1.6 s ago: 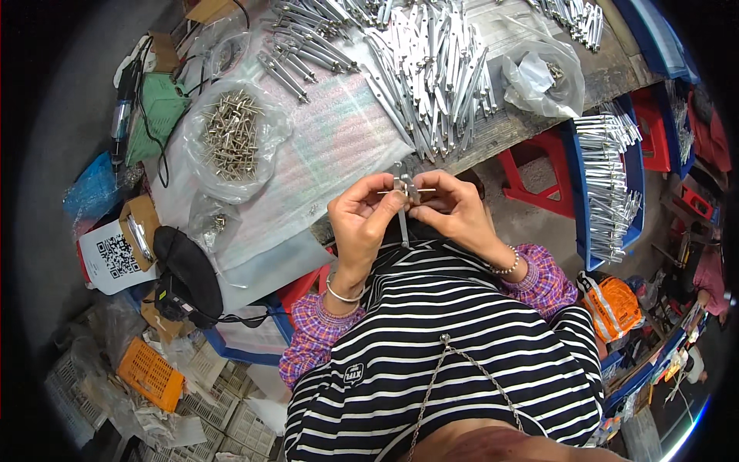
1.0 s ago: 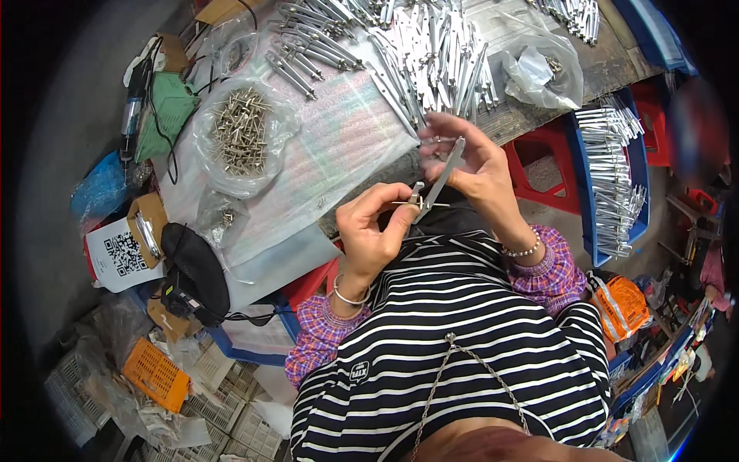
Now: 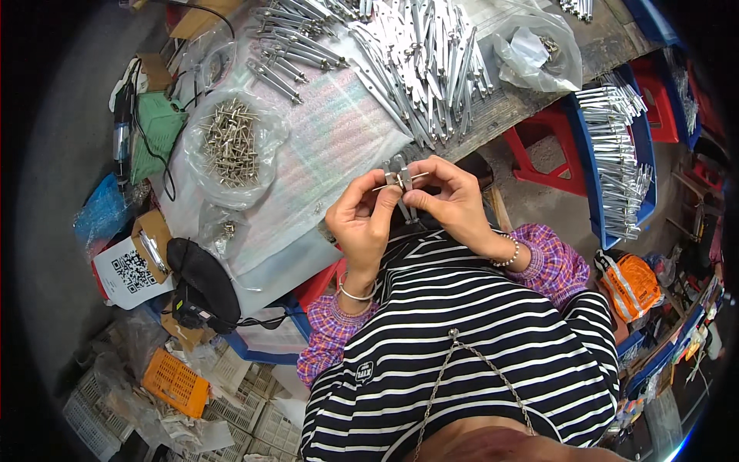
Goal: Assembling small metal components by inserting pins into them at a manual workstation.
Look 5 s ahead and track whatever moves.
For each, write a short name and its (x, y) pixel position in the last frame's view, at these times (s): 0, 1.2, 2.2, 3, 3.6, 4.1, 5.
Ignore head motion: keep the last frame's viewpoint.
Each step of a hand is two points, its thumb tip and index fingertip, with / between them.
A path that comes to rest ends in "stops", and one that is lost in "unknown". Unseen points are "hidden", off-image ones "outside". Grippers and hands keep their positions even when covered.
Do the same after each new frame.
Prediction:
flat silver metal compass leg: (400, 196) (395, 202) (406, 194) (394, 197) (388, 190) (380, 186) (379, 190)
flat silver metal compass leg: (408, 188) (407, 195) (435, 174) (405, 194) (402, 187) (398, 185) (397, 192)
threaded metal pin with center wheel: (400, 181) (398, 186) (412, 200) (392, 183) (391, 180) (387, 181) (386, 184)
left hand: (393, 187)/(383, 173) (390, 191)/(382, 181) (397, 201)/(396, 187) (386, 190)/(375, 173) (392, 192)/(377, 167) (393, 189)/(378, 169) (389, 185)/(382, 184)
right hand: (408, 198)/(407, 173) (404, 206)/(403, 188) (427, 160)/(421, 108) (405, 208)/(402, 191) (405, 204)/(402, 186) (408, 212)/(408, 195) (408, 215)/(408, 199)

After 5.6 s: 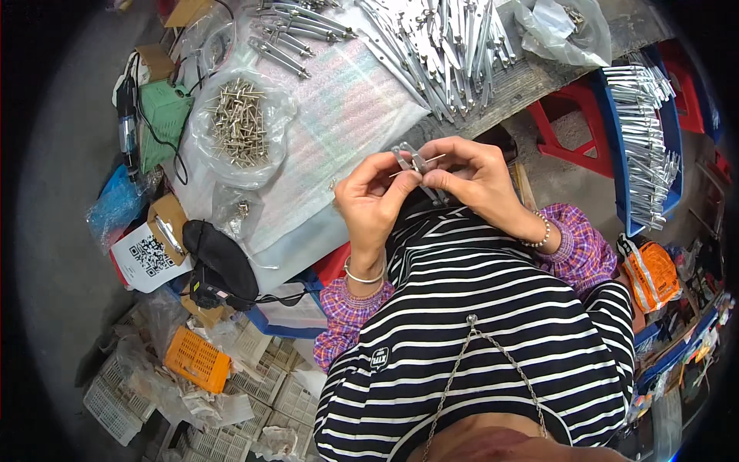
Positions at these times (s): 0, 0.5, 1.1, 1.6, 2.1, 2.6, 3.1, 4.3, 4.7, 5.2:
flat silver metal compass leg: (416, 178) (356, 179) (331, 198) (359, 182) (379, 183) (342, 182) (357, 181) (391, 188) stops
flat silver metal compass leg: (426, 173) (472, 126) (362, 110) (373, 109) stops
threaded metal pin with center wheel: (417, 165) (347, 167) (325, 188) (358, 170) (382, 176) (428, 142) (427, 152) (381, 183) (380, 183) (388, 182)
left hand: (412, 174)/(402, 155) (348, 172)/(338, 159) (324, 195)/(314, 182) (355, 178)/(343, 160) (378, 178)/(370, 168) (339, 175)/(334, 166) (352, 175)/(346, 164) (387, 185)/(380, 175) stops
right hand: (429, 176)/(423, 157) (463, 125)/(466, 109) (372, 111)/(357, 104) (377, 173)/(366, 154) (394, 177)/(392, 171) (437, 145)/(440, 141) (433, 136)/(418, 140) (412, 206)/(408, 183) (412, 209)/(407, 187) (416, 209)/(415, 191)

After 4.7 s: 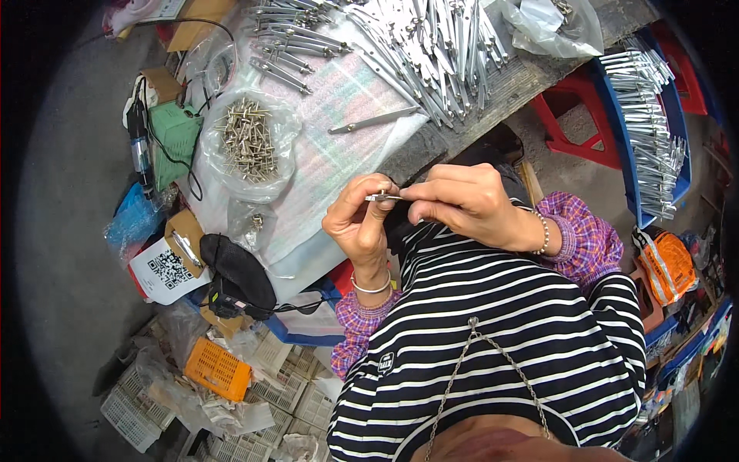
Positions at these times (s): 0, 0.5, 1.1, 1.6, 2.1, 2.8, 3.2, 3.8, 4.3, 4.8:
flat silver metal compass leg: (393, 198) (396, 200) (384, 183) (393, 192) (322, 209) (343, 180) (361, 169) (371, 164) (380, 166) (378, 168)
flat silver metal compass leg: (374, 121) (374, 121) (374, 121) (374, 121) (366, 124) (395, 142) (427, 145) (426, 155) stops
threaded metal pin with center wheel: (383, 193) (391, 191) (392, 184) (396, 174) (333, 199) (359, 179) (380, 168) (398, 150) stops
left hand: (393, 193)/(386, 186) (388, 195)/(383, 186) (383, 185)/(379, 172) (390, 179)/(387, 165) (315, 203)/(313, 191) (344, 179)/(341, 169) (380, 160)/(373, 151) (399, 153)/(386, 144) (403, 158)/(394, 150) (398, 157)/(390, 151)
right hand: (416, 216)/(410, 195) (420, 215)/(417, 199) (425, 198)/(405, 176) (418, 188)/(403, 175) (377, 143)/(360, 128) (386, 126)/(371, 137) (422, 124)/(402, 138) (423, 132)/(415, 147) (422, 141)/(417, 154) (422, 141)/(413, 152)

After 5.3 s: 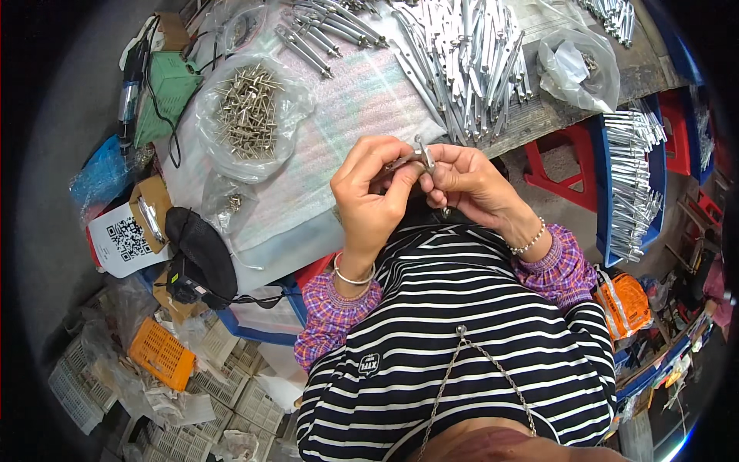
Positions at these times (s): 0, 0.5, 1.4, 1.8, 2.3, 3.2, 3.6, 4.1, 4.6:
flat silver metal compass leg: (390, 170) (391, 172) (392, 170) (393, 171) (396, 175) (399, 189) (399, 187) (403, 185) (421, 157)
flat silver metal compass leg: (432, 173) (441, 174) (439, 187) (435, 187) (439, 187) (448, 178) (448, 171) (442, 183) (453, 166)
threaded metal pin with center wheel: (418, 156) (422, 162) (428, 165) (423, 168) (429, 171) (430, 172) (430, 173) (431, 174) (443, 154)
left hand: (407, 163)/(404, 154) (412, 169)/(401, 147) (414, 169)/(417, 157) (413, 168)/(414, 161) (417, 172)/(417, 163) (422, 179)/(422, 162) (422, 179)/(421, 164) (424, 178)/(425, 166) (421, 170)/(415, 149)
right hand: (432, 169)/(415, 163) (446, 167)/(424, 153) (445, 170)/(433, 172) (443, 176)/(422, 173) (440, 179)/(424, 168) (453, 165)/(437, 155) (449, 170)/(441, 157) (439, 181)/(434, 165) (452, 159)/(445, 146)

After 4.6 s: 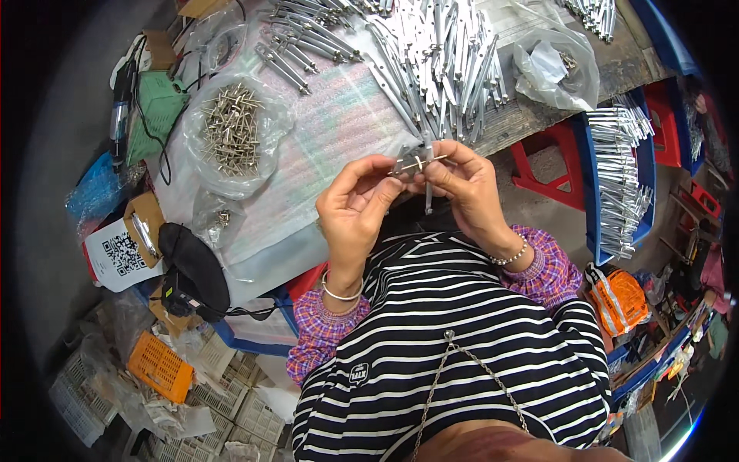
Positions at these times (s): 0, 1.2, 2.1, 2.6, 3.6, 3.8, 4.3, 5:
flat silver metal compass leg: (396, 169) (402, 183) (401, 184) (401, 186) (397, 228) (387, 206) (389, 195) (380, 185)
flat silver metal compass leg: (428, 176) (422, 178) (418, 179) (417, 184) (430, 200) (415, 216) (400, 189) (394, 180)
threaded metal pin with center wheel: (418, 164) (410, 169) (406, 170) (406, 175) (407, 225) (395, 192) (392, 179) (386, 171)
left hand: (397, 181)/(390, 161) (401, 176)/(393, 159) (398, 177)/(389, 156) (402, 182)/(394, 162) (397, 223)/(399, 200) (388, 200)/(385, 184) (386, 187)/(377, 165) (380, 180)/(369, 156)
right hand: (427, 169)/(421, 156) (416, 177)/(413, 160) (417, 176)/(413, 159) (415, 179)/(415, 169) (436, 180)/(447, 137) (407, 210)/(411, 120) (402, 196)/(397, 172) (399, 209)/(393, 201)

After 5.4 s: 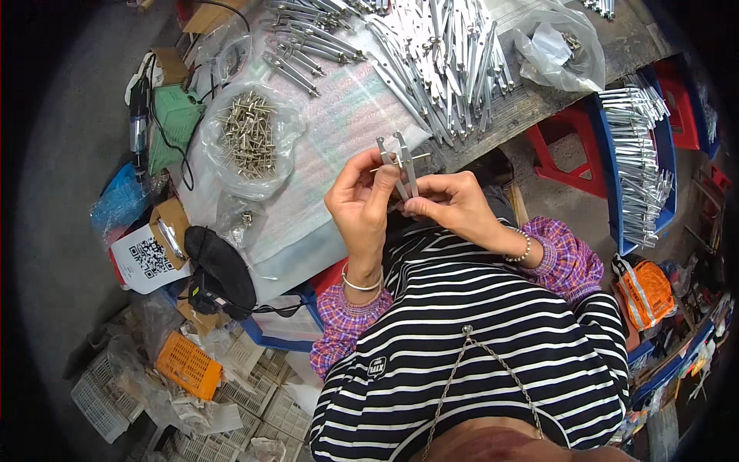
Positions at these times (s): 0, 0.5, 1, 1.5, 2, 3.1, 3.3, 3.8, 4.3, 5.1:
left hand: (392, 165)/(384, 152) (402, 168)/(397, 163) (404, 170)/(396, 160) (402, 177)/(396, 170) (393, 168)/(386, 173) (389, 167)/(382, 180) (389, 161)/(386, 182) (387, 162)/(393, 171) (401, 175)/(391, 167) (398, 170)/(391, 166)

